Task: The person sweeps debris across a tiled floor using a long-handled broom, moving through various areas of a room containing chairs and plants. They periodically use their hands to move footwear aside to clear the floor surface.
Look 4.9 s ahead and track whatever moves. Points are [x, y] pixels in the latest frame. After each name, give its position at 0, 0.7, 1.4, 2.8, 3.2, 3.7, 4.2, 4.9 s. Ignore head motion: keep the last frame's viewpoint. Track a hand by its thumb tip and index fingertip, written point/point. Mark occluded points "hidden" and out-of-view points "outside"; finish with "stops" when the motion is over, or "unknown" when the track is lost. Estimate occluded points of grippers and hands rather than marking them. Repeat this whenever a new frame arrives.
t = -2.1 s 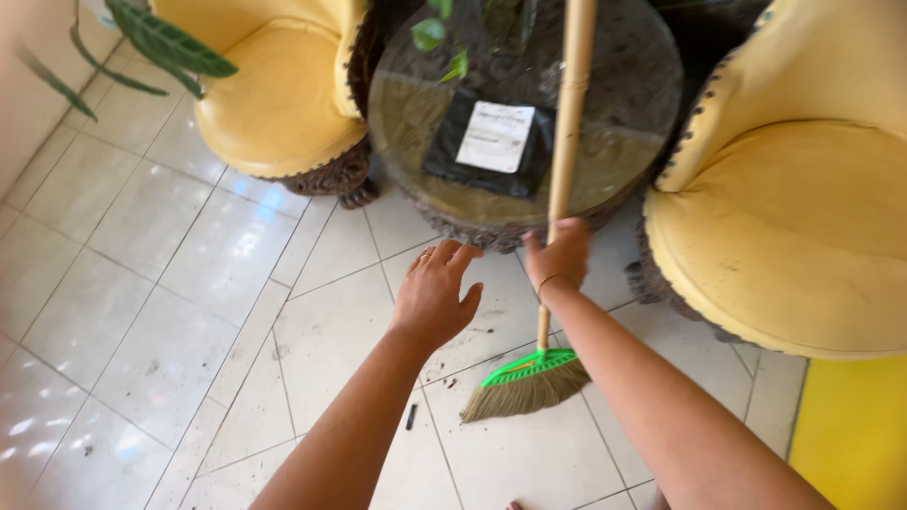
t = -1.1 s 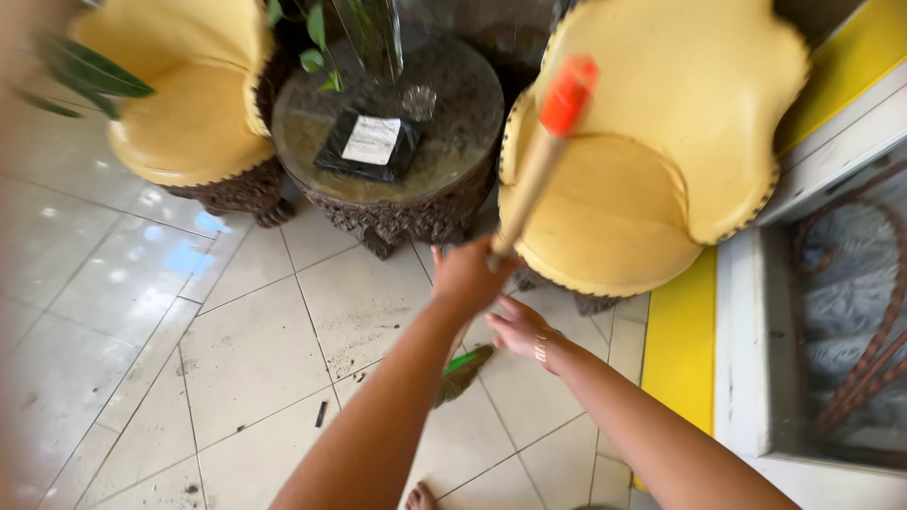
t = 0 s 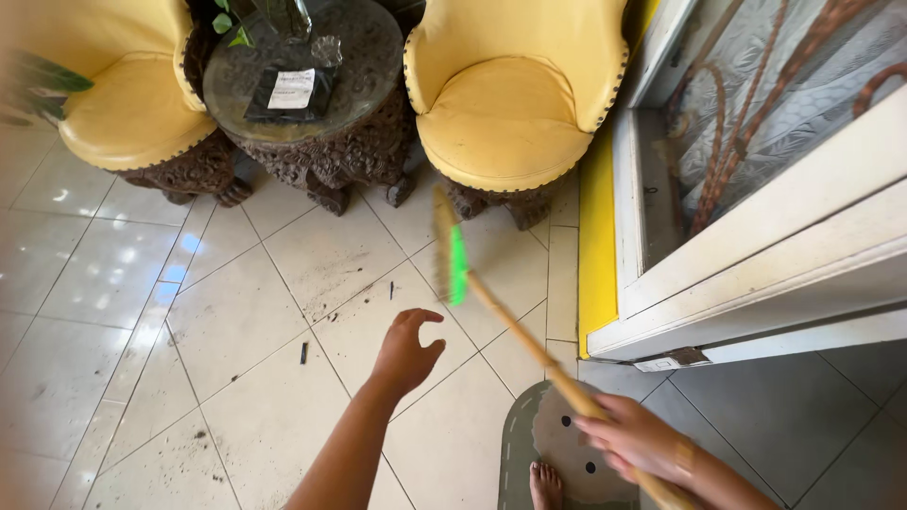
long-handled broom with green head: [519, 331] [641, 297] [614, 234] [586, 285] [623, 250] [524, 274] [522, 243] [511, 256]
left hand: [441, 343]/[439, 320] [503, 326]/[502, 308] [502, 295]/[499, 278] [455, 312]/[455, 299] [452, 302]/[450, 288] [442, 309]/[438, 295] [429, 308]/[426, 294] [401, 293]/[398, 278]
right hand: [579, 424]/[585, 428] [669, 408]/[679, 428] [627, 271]/[623, 278] [655, 368]/[648, 353] [659, 324]/[671, 334] [582, 325]/[578, 339] [579, 305]/[574, 284] [580, 318]/[573, 290]

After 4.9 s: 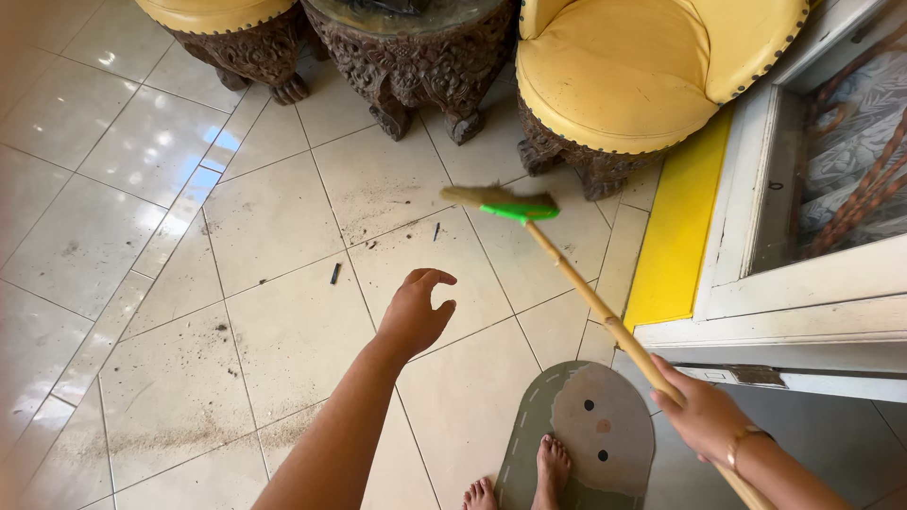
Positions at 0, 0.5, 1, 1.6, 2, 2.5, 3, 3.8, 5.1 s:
long-handled broom with green head: [584, 289] [579, 259] [586, 238] [579, 237] [548, 260] [647, 261] [635, 266] [543, 235] [688, 202]
left hand: [451, 305]/[452, 285] [427, 314]/[430, 293] [419, 308]/[421, 289] [421, 305]/[423, 287] [423, 306]/[426, 288] [423, 303]/[425, 284] [409, 315]/[412, 296] [375, 310]/[377, 292] [475, 291]/[476, 273]
right hand: [652, 395]/[649, 354] [606, 315]/[611, 285] [640, 312]/[642, 280] [633, 323]/[641, 294] [593, 318]/[592, 296] [741, 353]/[764, 359] [668, 331]/[667, 320] [625, 309]/[613, 274] [698, 226]/[709, 233]

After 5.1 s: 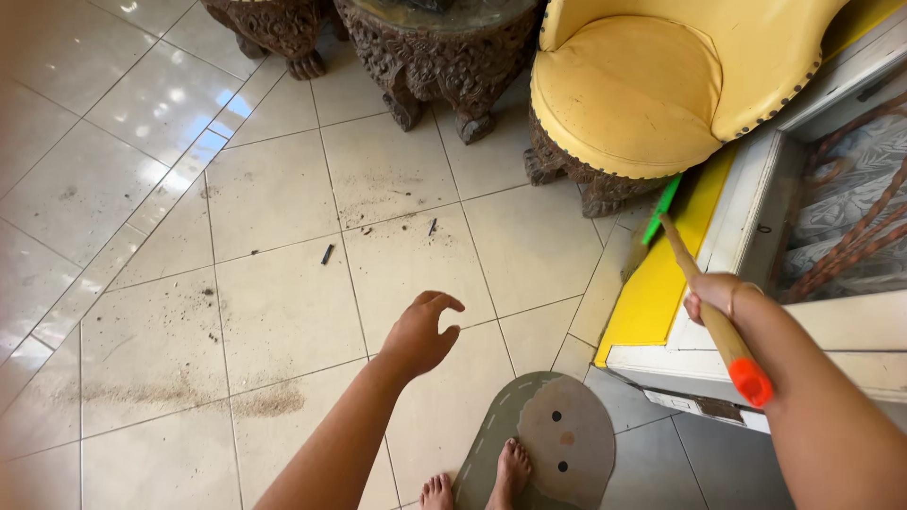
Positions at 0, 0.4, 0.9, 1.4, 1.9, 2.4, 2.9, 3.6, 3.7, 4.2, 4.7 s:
long-handled broom with green head: [685, 261] [670, 295] [553, 255] [453, 220] [458, 190] [422, 162] [338, 174] [487, 261] [399, 272] [374, 229] [518, 263]
left hand: [455, 332]/[459, 312] [493, 324]/[494, 304] [437, 302]/[438, 283] [350, 264]/[352, 247] [307, 226]/[311, 213] [266, 219]/[270, 208] [246, 219]/[249, 207] [242, 266]/[243, 254] [236, 282]/[236, 269] [191, 308]/[191, 292] [232, 351]/[229, 334]
right hand: [691, 286]/[701, 296] [731, 326]/[721, 332] [611, 324]/[607, 291] [494, 271]/[494, 249] [474, 232]/[482, 210] [459, 212]/[469, 191] [371, 203]/[382, 191] [506, 299]/[514, 303] [430, 324]/[436, 325] [447, 268]/[454, 265] [537, 308]/[550, 310]

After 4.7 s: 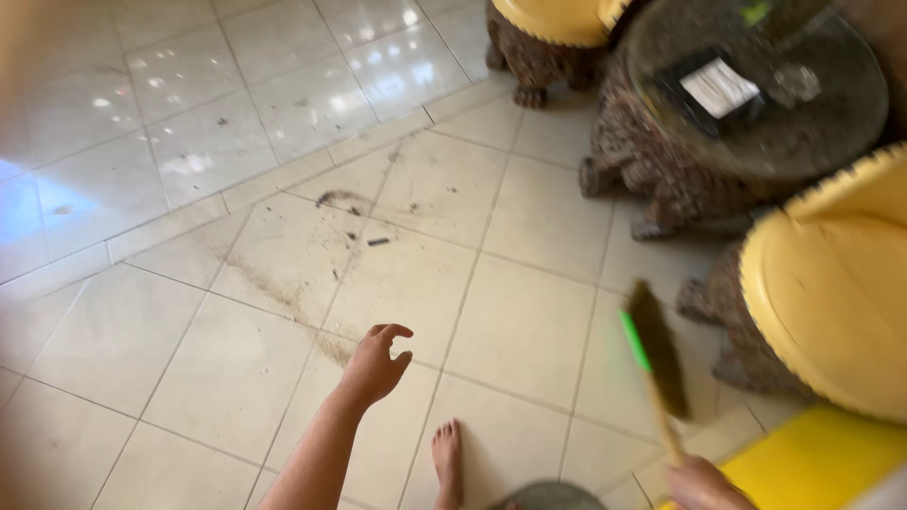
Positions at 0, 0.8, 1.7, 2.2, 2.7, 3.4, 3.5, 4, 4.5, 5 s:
long-handled broom with green head: [660, 404] [645, 415] [539, 297] [480, 238] [650, 273] [543, 200] [573, 199] [545, 212] [553, 131] [545, 135]
left hand: [406, 356]/[406, 336] [404, 432]/[387, 365] [333, 305]/[325, 271] [325, 238]/[318, 213] [419, 209]/[416, 188] [378, 207]/[372, 175] [374, 213]/[369, 181] [379, 211]/[376, 188] [410, 123]/[402, 104] [414, 92]/[405, 76]
right hand: [663, 464]/[672, 471] [707, 509]/[693, 487] [530, 360]/[536, 361] [530, 288]/[526, 289] [660, 321]/[660, 331] [574, 238]/[569, 239] [599, 245]/[597, 247] [551, 241]/[553, 244] [597, 151]/[588, 155] [560, 166]/[562, 169]

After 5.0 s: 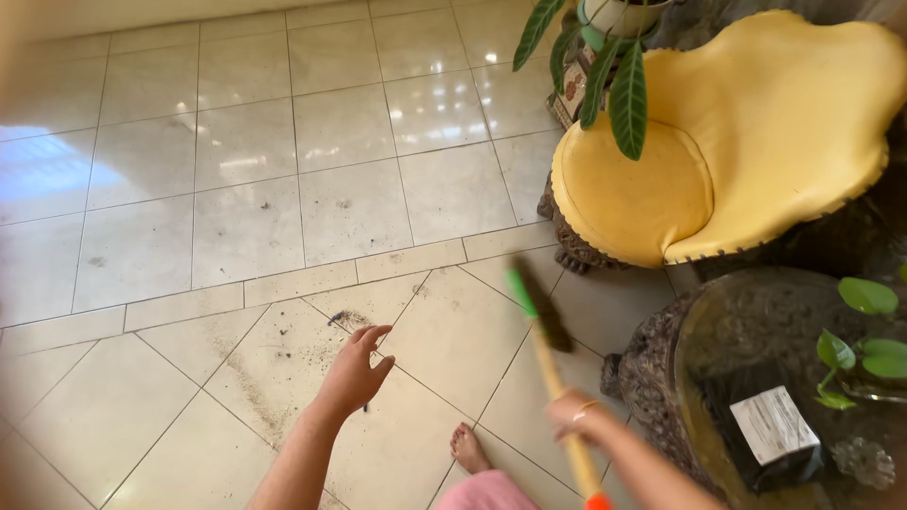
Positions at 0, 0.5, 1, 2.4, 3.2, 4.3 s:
long-handled broom with green head: [547, 366] [504, 288] [527, 259] [568, 120] [464, 145] [550, 60]
left hand: [392, 361]/[388, 329] [385, 299]/[379, 272] [379, 303]/[371, 280] [366, 141]/[349, 111] [370, 152]/[348, 121] [355, 158]/[331, 139]
right hand: [555, 417]/[558, 415] [548, 334]/[548, 319] [531, 293]/[535, 297] [573, 134]/[586, 145] [479, 161]/[489, 167] [568, 70]/[576, 76]

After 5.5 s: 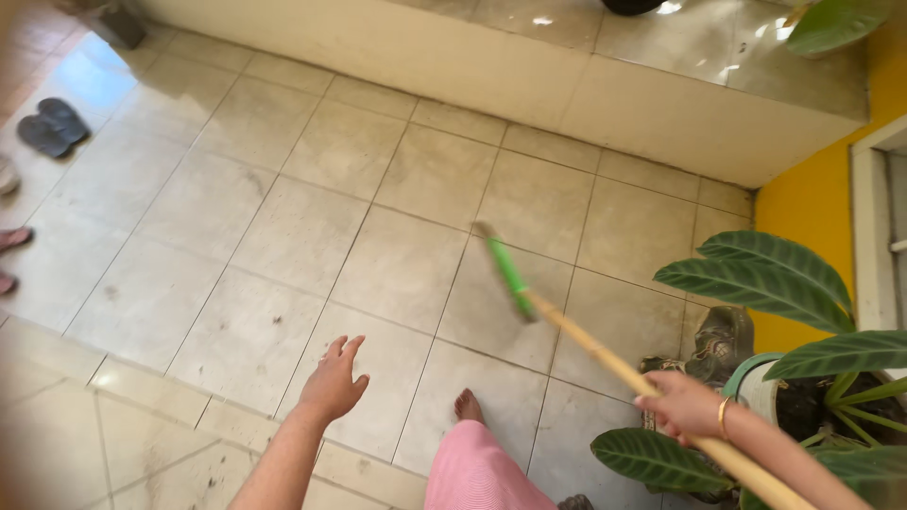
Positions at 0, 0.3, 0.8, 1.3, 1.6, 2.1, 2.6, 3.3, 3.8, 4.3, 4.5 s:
long-handled broom with green head: [584, 340] [645, 299] [465, 296] [583, 177] [642, 124] [565, 162] [692, 69] [791, 29] outside outside [876, 63]
left hand: [361, 381]/[357, 339] [367, 351]/[359, 315] [363, 329]/[345, 297] [392, 257]/[369, 231] [428, 225]/[406, 204] [468, 190]/[444, 171] [515, 86]/[506, 55] outside [639, 0]/outside [651, 3]/outside [639, 5]/outside
right hand: [634, 406]/[634, 393] [643, 343]/[655, 344] [501, 323]/[505, 322] [634, 199]/[632, 197] [660, 150]/[664, 152] [620, 175]/[613, 174] [834, 124]/[815, 100] [797, 63]/[799, 67] outside/[902, 13] outside [905, 105]/[904, 115]

